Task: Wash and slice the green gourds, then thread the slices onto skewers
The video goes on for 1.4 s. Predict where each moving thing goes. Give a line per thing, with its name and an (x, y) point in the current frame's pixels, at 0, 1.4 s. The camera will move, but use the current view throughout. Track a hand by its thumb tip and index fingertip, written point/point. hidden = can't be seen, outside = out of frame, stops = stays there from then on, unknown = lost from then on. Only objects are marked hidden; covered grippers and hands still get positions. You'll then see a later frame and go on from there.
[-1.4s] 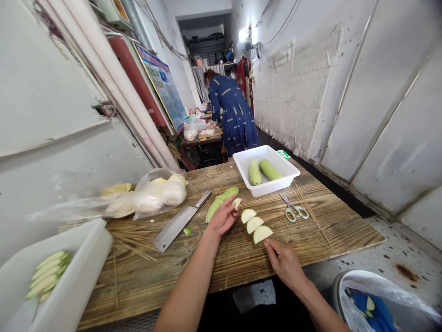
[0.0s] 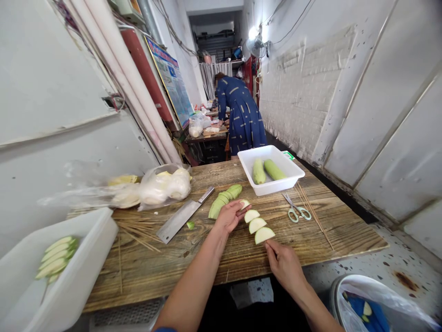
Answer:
bamboo skewer with gourd slices: (259, 228) (216, 216)
small green gourd slice: (244, 204) (205, 194)
left hand: (244, 203)/(244, 201) (215, 219)/(222, 213)
right hand: (267, 244)/(264, 254) (224, 246)/(219, 245)

